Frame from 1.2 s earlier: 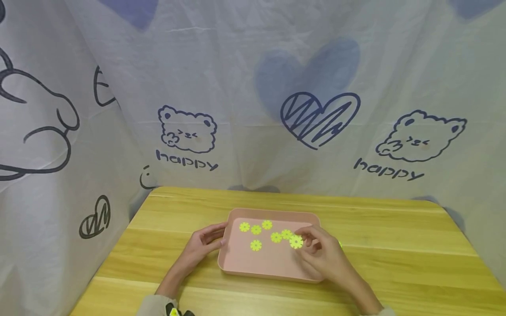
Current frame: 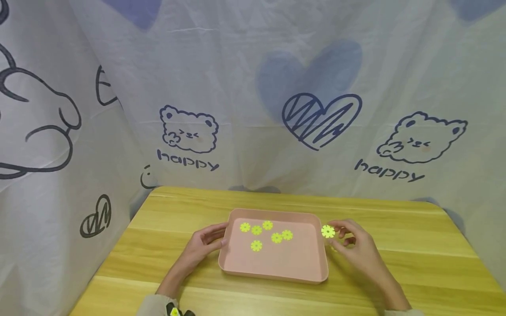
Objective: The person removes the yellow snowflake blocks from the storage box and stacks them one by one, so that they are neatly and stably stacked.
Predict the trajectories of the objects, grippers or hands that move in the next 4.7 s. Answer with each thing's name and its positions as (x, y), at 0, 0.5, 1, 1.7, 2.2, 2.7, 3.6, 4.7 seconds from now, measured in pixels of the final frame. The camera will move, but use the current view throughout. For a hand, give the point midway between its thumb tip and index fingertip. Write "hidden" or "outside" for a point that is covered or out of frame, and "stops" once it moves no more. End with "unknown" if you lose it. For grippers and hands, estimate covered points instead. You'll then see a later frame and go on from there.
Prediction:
yellow snowflake block: (328, 231) (335, 233) (338, 238) (337, 244) stops
right hand: (322, 229) (329, 229) (332, 234) (331, 240) stops

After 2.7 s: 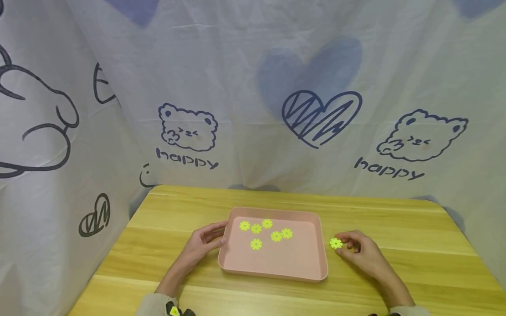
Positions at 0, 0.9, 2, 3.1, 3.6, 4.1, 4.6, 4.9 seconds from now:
right hand: (330, 239) (330, 239) (330, 239) (333, 229) (322, 226) (297, 229) (288, 227) (285, 229)

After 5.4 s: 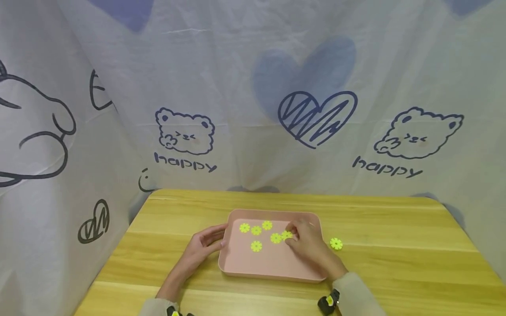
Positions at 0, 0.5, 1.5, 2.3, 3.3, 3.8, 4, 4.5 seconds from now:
yellow snowflake block: (287, 235) (288, 231) (294, 229) (306, 229) (324, 231) (332, 231) (334, 232) (337, 236)
right hand: (283, 231) (284, 226) (289, 226) (302, 226) (318, 229) (326, 229) (328, 230) (331, 232)

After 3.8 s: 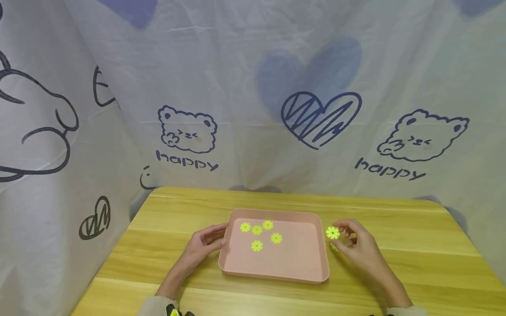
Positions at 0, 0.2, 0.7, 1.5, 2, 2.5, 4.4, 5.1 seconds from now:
yellow snowflake block: (333, 233) (335, 234) (338, 237) (337, 243) stops

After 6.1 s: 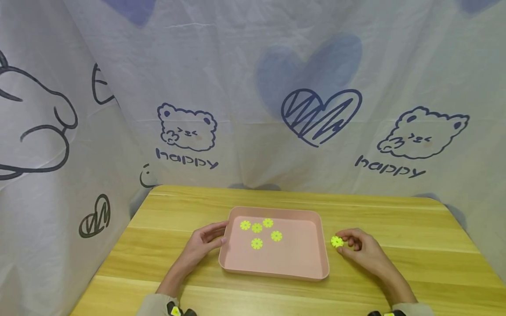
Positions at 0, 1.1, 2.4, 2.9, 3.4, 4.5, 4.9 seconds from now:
yellow snowflake block: (277, 236) (277, 236) (277, 236) (277, 236) (277, 237) (290, 231) (294, 232)
right hand: (331, 237) (333, 231) (287, 227) (275, 230) (274, 233) (288, 227) (291, 227)

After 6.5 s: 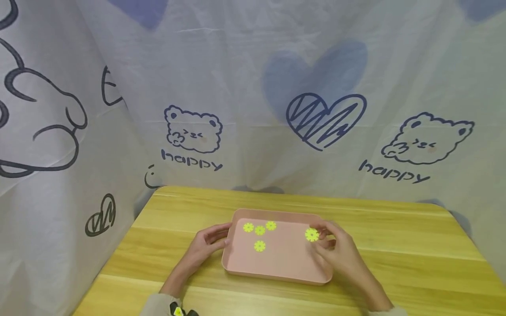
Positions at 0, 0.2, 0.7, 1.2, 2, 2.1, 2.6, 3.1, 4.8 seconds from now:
yellow snowflake block: (311, 234) (316, 235) (324, 239) (333, 238) (342, 242) stops
right hand: (308, 232) (312, 232) (318, 234) (326, 235) (335, 238) stops

